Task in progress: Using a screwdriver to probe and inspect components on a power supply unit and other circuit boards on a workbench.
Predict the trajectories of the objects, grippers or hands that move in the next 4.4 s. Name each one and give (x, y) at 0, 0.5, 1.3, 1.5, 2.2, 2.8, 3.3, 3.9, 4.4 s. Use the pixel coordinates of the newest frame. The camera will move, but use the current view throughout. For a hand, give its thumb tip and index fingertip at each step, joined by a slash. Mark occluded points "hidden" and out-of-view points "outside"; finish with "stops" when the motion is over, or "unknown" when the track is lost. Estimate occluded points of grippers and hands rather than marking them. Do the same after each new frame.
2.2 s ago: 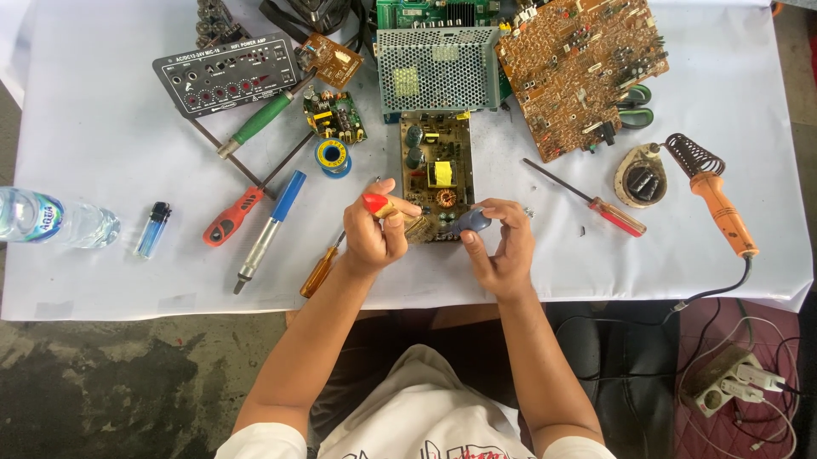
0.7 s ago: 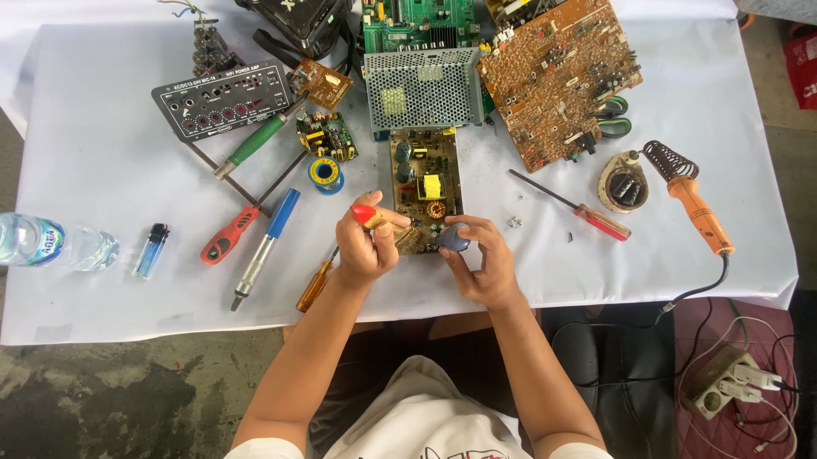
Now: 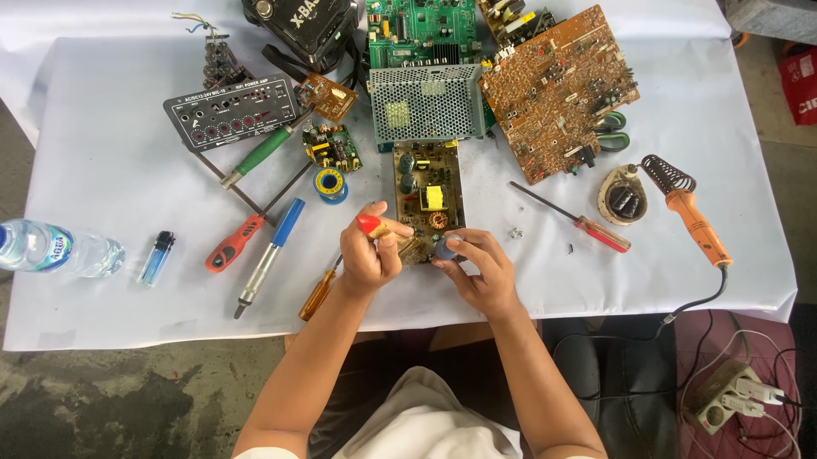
blue-gray handled screwdriver: (446, 249) (443, 243) (449, 244) (455, 241) (559, 210) (549, 207) stops
right hand: (439, 257)/(448, 239) (452, 251)/(448, 234) (442, 256)/(461, 238) (450, 252)/(475, 235) (548, 209)/(581, 202) (540, 209)/(569, 197) (544, 209)/(575, 200) (541, 208)/(572, 199) (539, 209)/(568, 199)

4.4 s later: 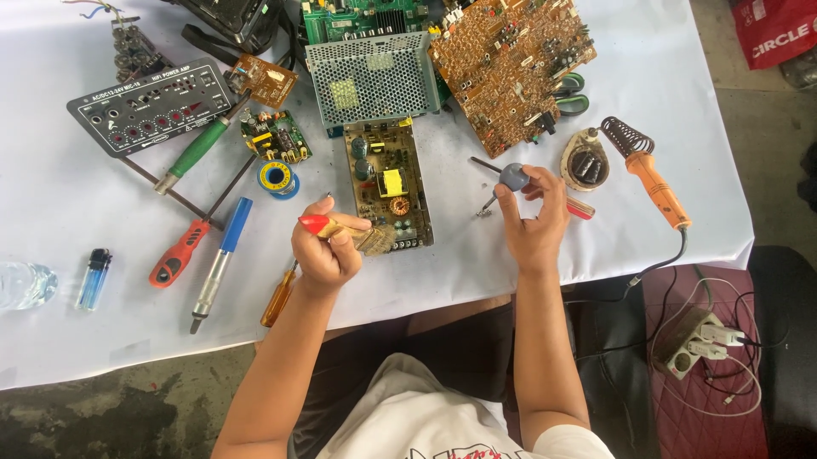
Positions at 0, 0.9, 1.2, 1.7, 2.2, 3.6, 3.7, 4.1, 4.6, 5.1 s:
blue-gray handled screwdriver: (508, 181) (511, 186) (499, 192) (501, 190) (500, 187) (407, 221) (403, 224) (402, 223) (396, 239) (393, 234)
right hand: (500, 184)/(529, 171) (501, 187)/(531, 175) (486, 195)/(511, 181) (489, 192)/(513, 180) (492, 192)/(516, 180) (404, 233)/(420, 210) (398, 235)/(415, 212) (398, 235)/(412, 213) (391, 253)/(401, 237) (394, 249)/(404, 232)

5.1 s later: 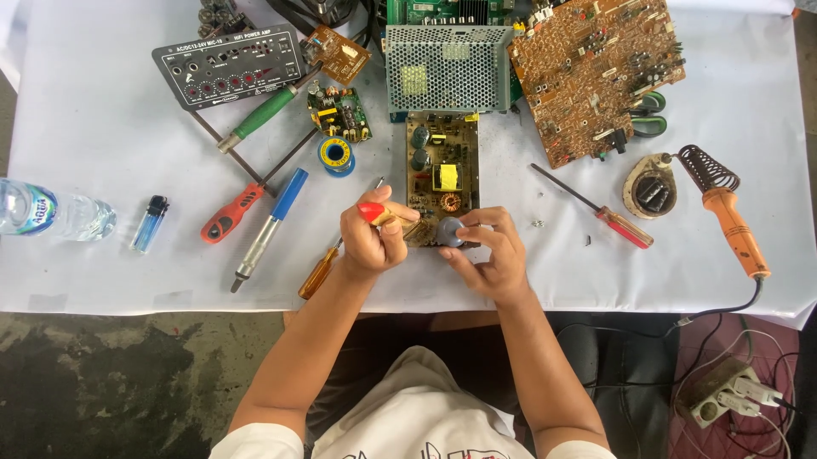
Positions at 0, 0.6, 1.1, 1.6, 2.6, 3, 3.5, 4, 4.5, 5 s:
blue-gray handled screwdriver: (448, 232) (449, 232) (461, 227) (597, 194) (573, 198) (575, 198) (574, 198) (579, 199) (453, 222) (447, 223)
left hand: (391, 224)/(388, 189) (393, 224)/(392, 190) (394, 224)/(393, 190) (393, 225)/(389, 188) (390, 225)/(386, 190) (391, 225)/(387, 191) (390, 225)/(388, 189) (381, 226)/(377, 190) (375, 222)/(368, 187) (377, 221)/(371, 187)
right hand: (447, 247)/(460, 231) (456, 246)/(446, 225) (454, 237)/(471, 216) (589, 195)/(617, 180) (561, 198)/(583, 183) (563, 199)/(590, 183) (561, 199)/(588, 183) (573, 203)/(601, 187) (443, 232)/(459, 206) (436, 235)/(448, 208)

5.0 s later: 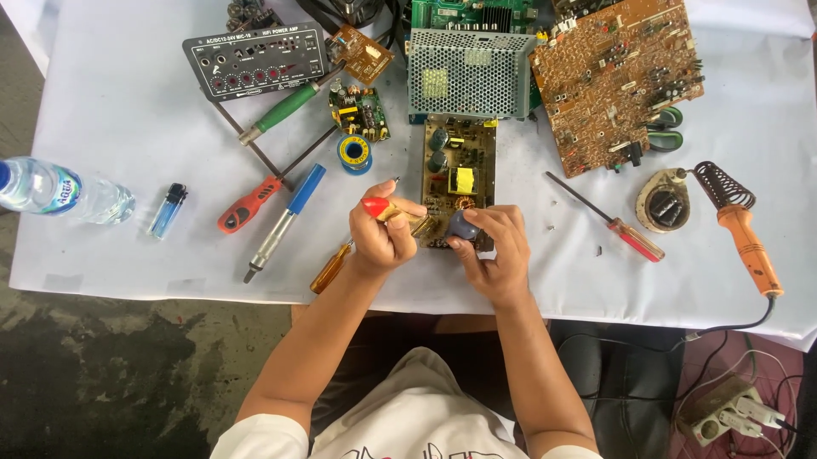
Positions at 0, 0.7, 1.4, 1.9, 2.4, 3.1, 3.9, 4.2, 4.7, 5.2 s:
wooden brush with red handle tip: (392, 214) (413, 213) (405, 211) (405, 210) (406, 209) (408, 218) stops
blue-gray handled screwdriver: (462, 226) (462, 228) (460, 232) (455, 232) (465, 229) (606, 211) (600, 200) stops
left hand: (395, 219)/(390, 186) (414, 214)/(418, 184) (406, 213)/(408, 184) (405, 212)/(409, 183) (408, 211)/(412, 183) (409, 221)/(408, 187) (401, 224)/(399, 194) stops
right hand: (451, 237)/(465, 210) (447, 241)/(468, 214) (447, 244)/(467, 219) (457, 249)/(460, 224) (454, 241)/(484, 225) (597, 212)/(638, 204) (590, 195)/(624, 190) (590, 196)/(623, 189) (590, 197)/(624, 190) (592, 202)/(628, 196)

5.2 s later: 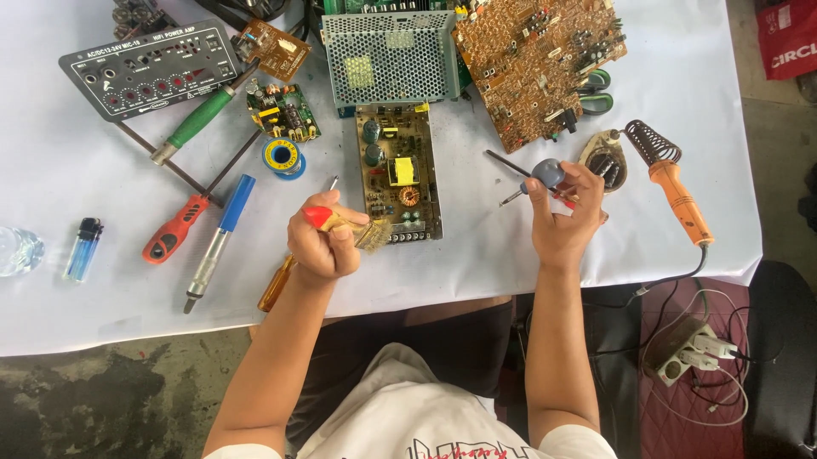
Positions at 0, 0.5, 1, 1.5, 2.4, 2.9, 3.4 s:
wooden brush with red handle tip: (341, 224) (342, 223) (343, 223) (343, 223) (344, 223) (339, 223) (323, 216)
blue-gray handled screwdriver: (540, 177) (535, 179) (540, 181) (534, 181) (523, 187) (526, 186) (454, 195)
right hand: (530, 178)/(563, 168) (526, 175)/(556, 167) (531, 177)/(561, 169) (525, 180)/(554, 172) (509, 192)/(544, 179) (512, 191)/(547, 180) (447, 208)/(482, 183)

